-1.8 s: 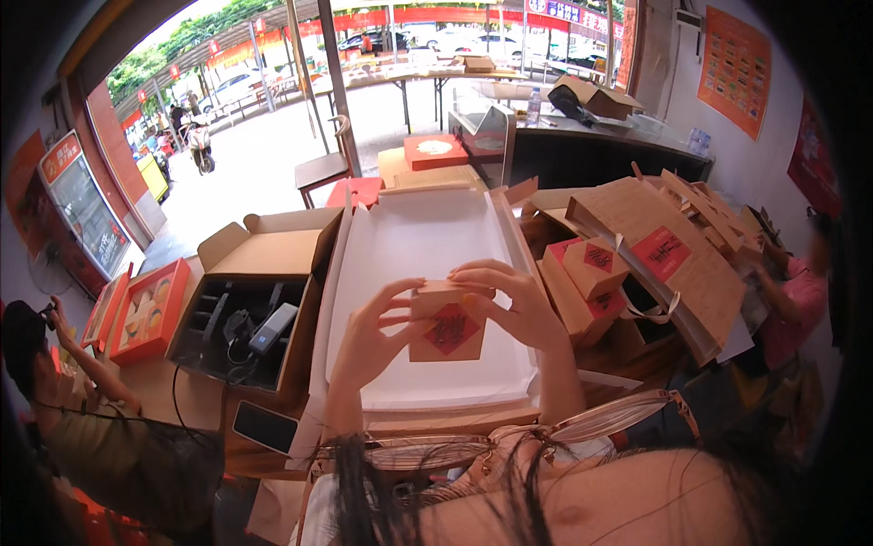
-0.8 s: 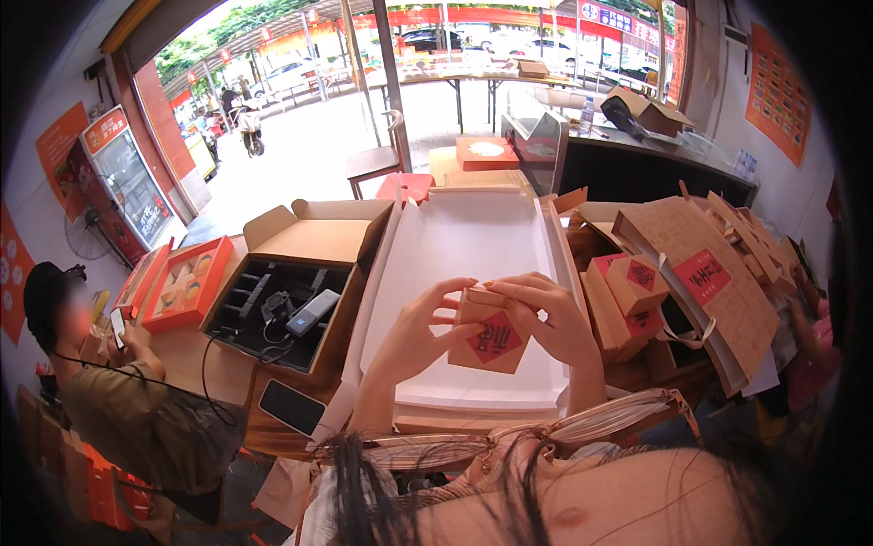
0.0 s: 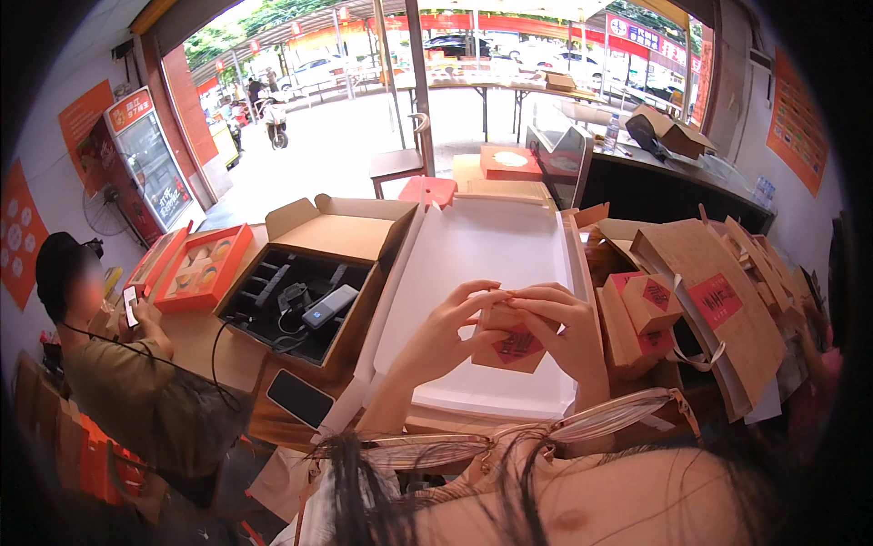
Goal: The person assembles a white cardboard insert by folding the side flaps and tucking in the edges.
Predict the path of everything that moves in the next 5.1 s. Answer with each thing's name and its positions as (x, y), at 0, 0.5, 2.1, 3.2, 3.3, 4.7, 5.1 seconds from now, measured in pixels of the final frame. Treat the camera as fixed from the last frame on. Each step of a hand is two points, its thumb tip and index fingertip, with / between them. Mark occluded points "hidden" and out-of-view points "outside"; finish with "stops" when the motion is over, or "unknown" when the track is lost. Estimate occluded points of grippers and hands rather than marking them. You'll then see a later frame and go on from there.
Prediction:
small brown box with red diamond label: (510, 334) (507, 318) (691, 280) (665, 291) stops
left hand: (498, 338)/(509, 291) (490, 320)/(494, 284) (417, 410)/(422, 389) (223, 528)/outside (238, 526)/outside (289, 497)/outside (270, 517)/outside
right hand: (521, 315)/(513, 301) (535, 315)/(544, 292) (672, 299)/(717, 272) (619, 348)/(638, 345) (606, 350)/(624, 352) (479, 494)/(549, 515) (522, 435)/(544, 482)

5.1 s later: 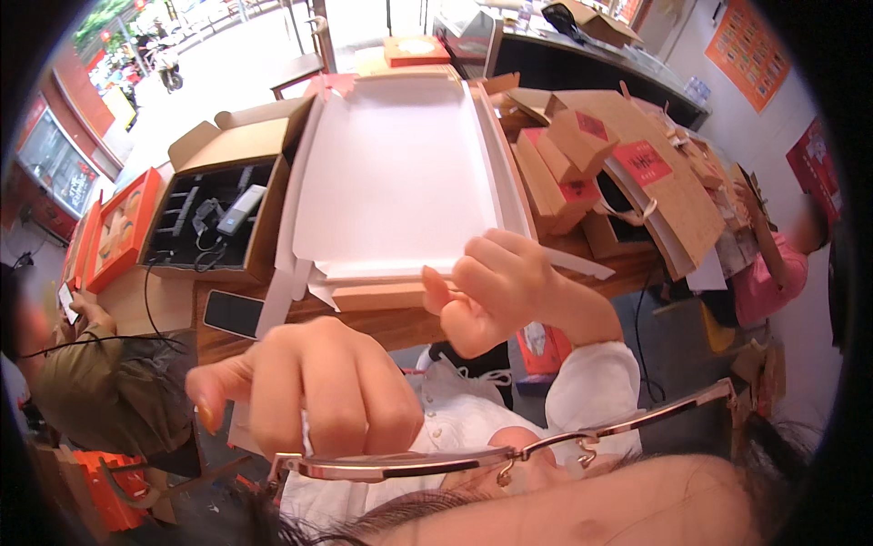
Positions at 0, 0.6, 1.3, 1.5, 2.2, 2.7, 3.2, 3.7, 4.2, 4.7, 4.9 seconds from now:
white cardboard insert with brown flaps: (397, 167) (397, 167) (397, 167) (397, 167) (397, 167) (393, 166) (395, 173) (396, 167) (398, 197) stops
left hand: (167, 391)/(274, 450) (240, 400)/(303, 419) (252, 515)/(276, 512) (278, 457)/(293, 454) (329, 303)/(323, 296) (334, 305)/(329, 308) (342, 319)/(338, 315) (304, 308)/(301, 286) (266, 289)/(290, 269) (293, 287)/(300, 276) (297, 285)/(305, 279)
right hand: (442, 266)/(478, 314) (476, 258)/(482, 240) (631, 462)/(622, 477) (586, 412)/(571, 411) (420, 292)/(426, 267) (423, 282)/(428, 270) (431, 287)/(430, 274) (444, 273)/(456, 261) (445, 319)/(449, 306) (440, 325)/(438, 311) (442, 323)/(439, 312)

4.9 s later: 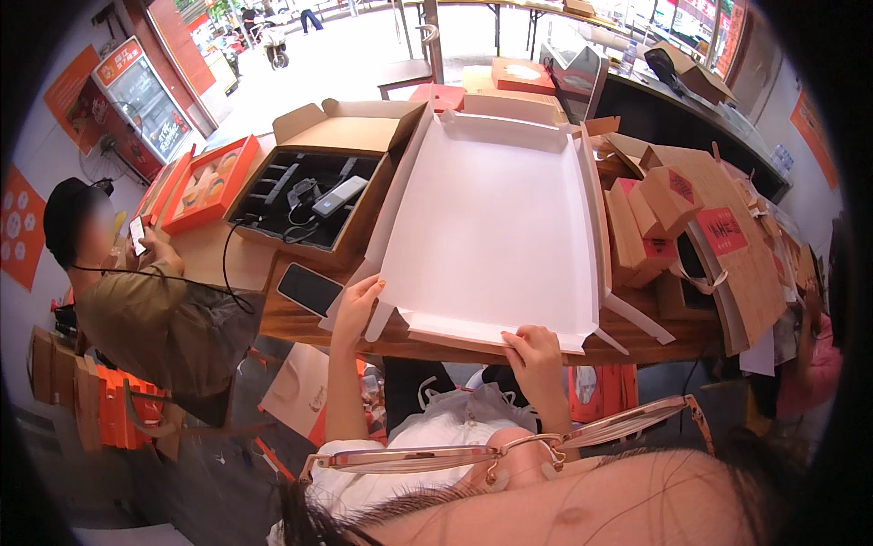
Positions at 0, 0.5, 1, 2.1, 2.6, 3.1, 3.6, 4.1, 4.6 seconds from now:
white cardboard insert with brown flaps: (492, 221) (510, 225) (530, 226) (496, 224) (500, 221) (504, 228) stops
left hand: (380, 279)/(389, 276) (378, 275)/(394, 273) (392, 283)/(393, 274) (398, 223)/(393, 236) (402, 216)/(397, 223) (407, 226)/(409, 212) (418, 241)/(422, 218) (417, 250)/(417, 243) (421, 246)/(424, 228)
right hand: (508, 348)/(508, 337) (508, 347)/(508, 339) (515, 339)/(525, 325) (570, 229)/(584, 208) (575, 237)/(581, 223) (572, 236)/(576, 213) (563, 247)/(562, 226) (564, 257)/(563, 238) (568, 258)/(568, 230)

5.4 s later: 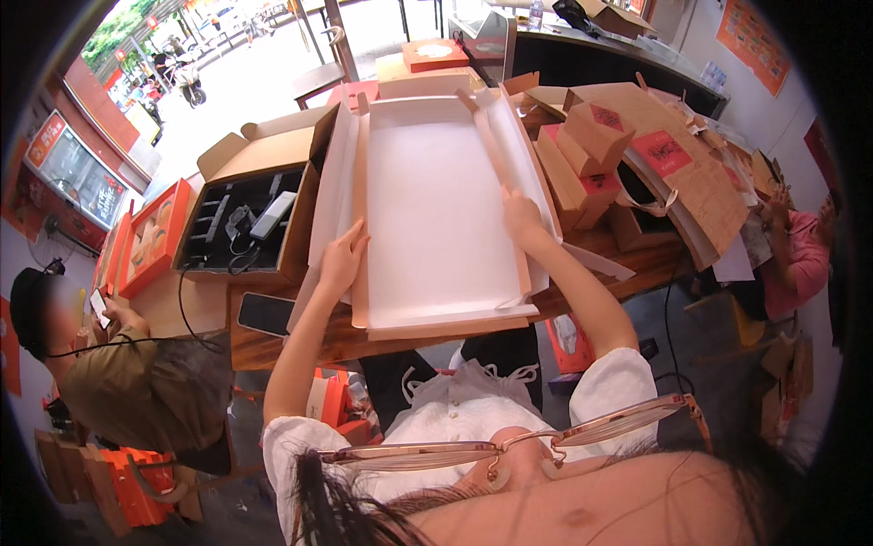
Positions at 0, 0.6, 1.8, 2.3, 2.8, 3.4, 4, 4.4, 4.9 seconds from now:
left hand: (368, 240)/(361, 219) (369, 245)/(362, 218) (367, 260)/(360, 231) (375, 267)/(365, 234) (376, 266)/(367, 231) (373, 269)/(365, 235) (371, 265)/(364, 259) (364, 279)/(370, 280) (358, 328)/(368, 303)
right hand: (508, 206)/(505, 187) (509, 202)/(507, 190) (507, 216)/(502, 192) (505, 222)/(504, 213) (518, 239)/(512, 223) (522, 240)/(511, 215) (520, 231)/(518, 229) (521, 238)/(517, 235) (519, 249)/(512, 242)

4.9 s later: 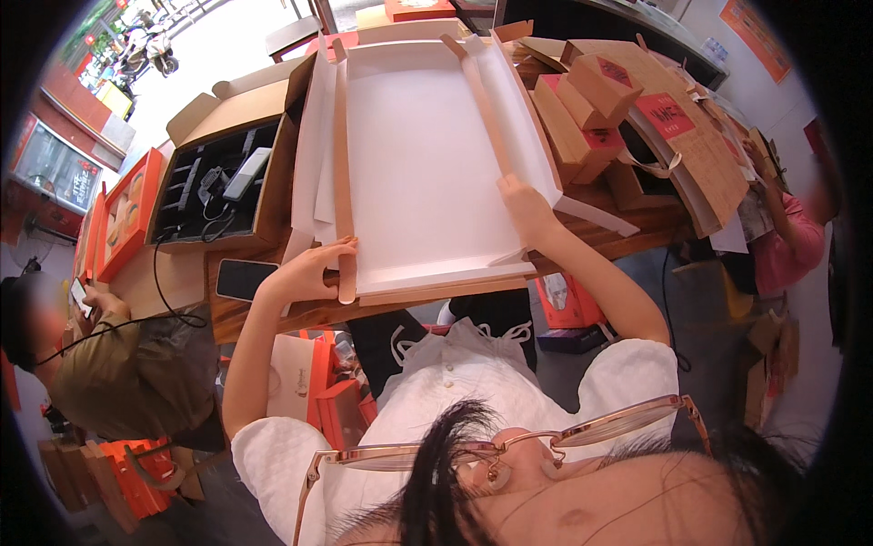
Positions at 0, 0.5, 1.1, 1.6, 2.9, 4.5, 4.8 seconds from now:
left hand: (343, 289)/(353, 261) (346, 253)/(349, 240) (360, 250)/(371, 233) (363, 245)/(372, 235) (379, 262)/(364, 259) (353, 268)/(361, 271) (342, 269)/(357, 271)
right hand: (514, 202)/(507, 195) (508, 242)/(516, 214) (535, 273)/(517, 232) (527, 254)/(523, 229) (522, 250)/(526, 240) (527, 268)/(525, 243) (532, 243)/(529, 245)

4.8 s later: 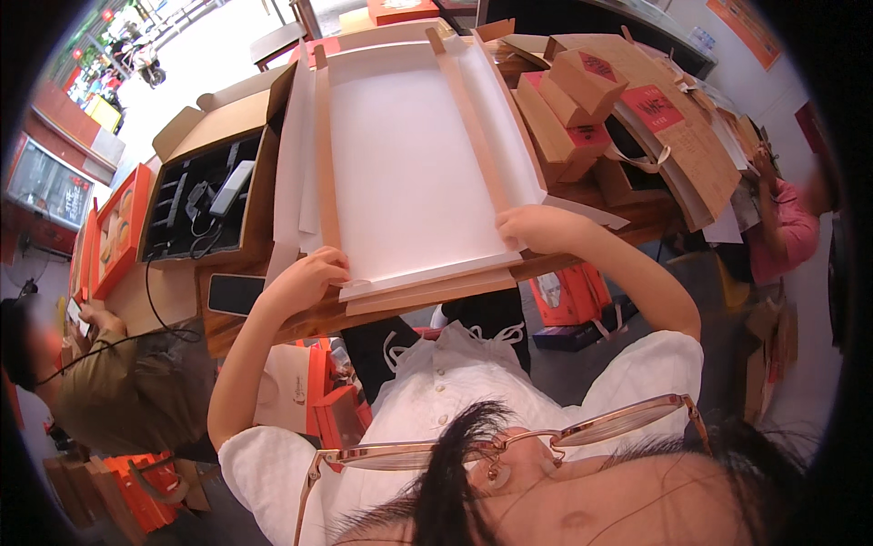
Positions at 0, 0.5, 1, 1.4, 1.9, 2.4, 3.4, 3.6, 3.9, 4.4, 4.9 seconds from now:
right hand: (520, 245)/(517, 246) (511, 242)/(513, 242) (519, 248)/(517, 245) (524, 251)/(524, 249) (510, 249)/(508, 245) (495, 253)/(497, 247) (492, 257)/(501, 251) (507, 249)/(508, 247) (515, 248)/(514, 246) (513, 248)/(506, 242) (519, 246)/(513, 241)

